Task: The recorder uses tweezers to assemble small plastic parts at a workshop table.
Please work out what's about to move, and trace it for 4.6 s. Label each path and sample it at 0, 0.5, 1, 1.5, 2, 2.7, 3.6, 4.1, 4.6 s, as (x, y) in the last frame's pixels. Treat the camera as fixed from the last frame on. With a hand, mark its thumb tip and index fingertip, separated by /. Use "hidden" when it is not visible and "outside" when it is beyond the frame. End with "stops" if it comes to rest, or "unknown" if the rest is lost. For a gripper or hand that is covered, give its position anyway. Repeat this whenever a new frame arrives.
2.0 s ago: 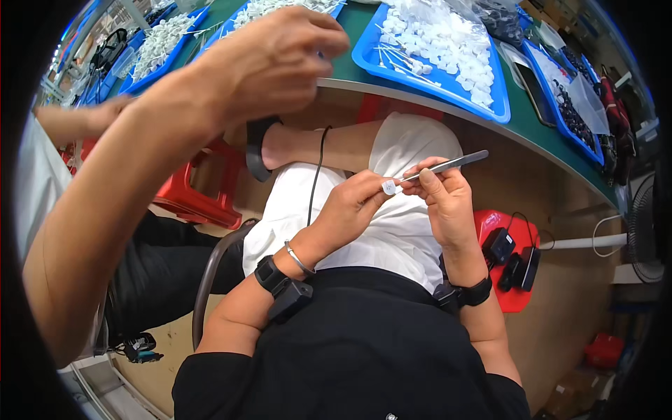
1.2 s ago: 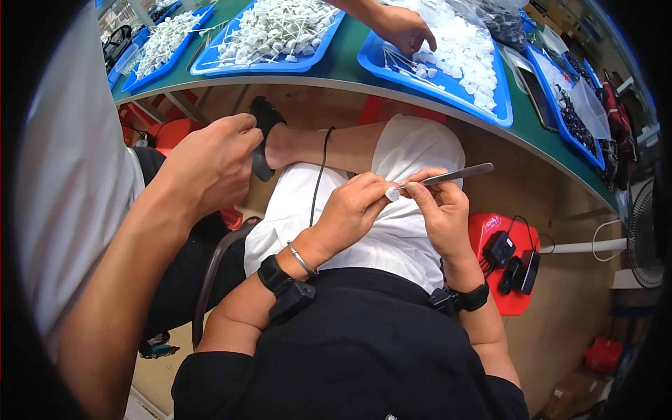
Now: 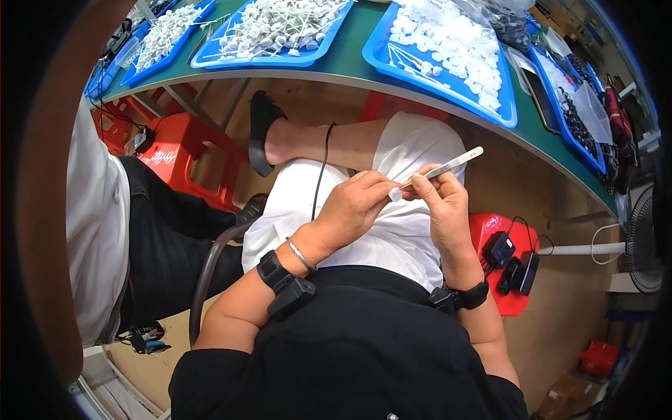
metal tweezers: (442, 168) (442, 167) (453, 173) (449, 175) (447, 176) (450, 177) (445, 180) (440, 176) (439, 186)
right hand: (418, 177)/(415, 172) (421, 175)/(419, 172) (422, 178)/(422, 172) (419, 183)/(417, 175) (421, 185)/(417, 177) (424, 183)/(422, 172) (410, 189)/(408, 181) (413, 183)/(410, 176) (407, 189)/(406, 187)

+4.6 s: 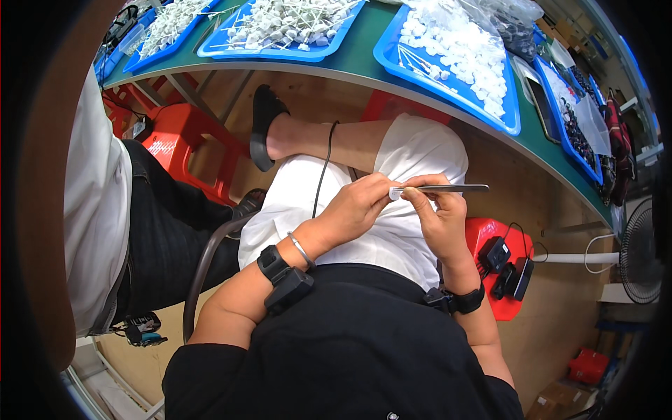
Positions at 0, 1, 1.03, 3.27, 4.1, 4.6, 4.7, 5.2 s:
metal tweezers: (442, 188) (440, 177) (440, 177) (438, 176) (438, 176) (437, 175) (436, 175) (442, 179)

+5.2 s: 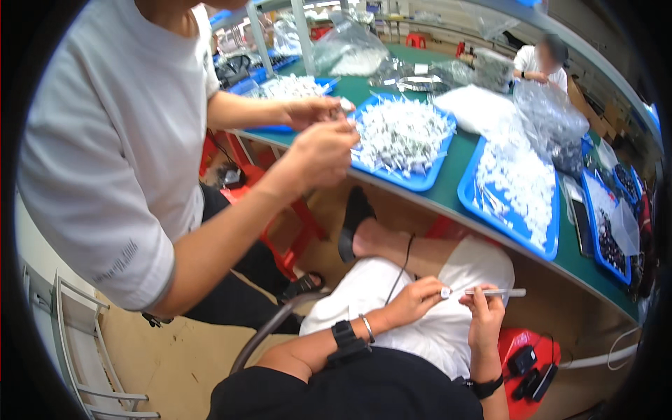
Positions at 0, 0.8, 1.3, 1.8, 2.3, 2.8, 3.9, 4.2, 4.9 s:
metal tweezers: (489, 292) (455, 267) (437, 258) (431, 251) (427, 249) (421, 247) (428, 249) stops
small white plastic part: (445, 293) (414, 264) (414, 268) (412, 262) (415, 239) (406, 263) (413, 262) stops
left hand: (441, 297)/(449, 290) (414, 269)/(412, 265) (412, 273)/(409, 268) (409, 267)/(408, 263) (474, 230)/(474, 207) (405, 266)/(401, 267) (410, 265)/(409, 264) stops
right hand: (478, 290)/(478, 287) (438, 276)/(440, 271) (425, 265)/(423, 263) (435, 250)/(433, 249) (430, 258)/(431, 254) (429, 244)/(424, 248) (433, 245)/(432, 239) (432, 248)/(432, 243) (432, 246)/(432, 246)

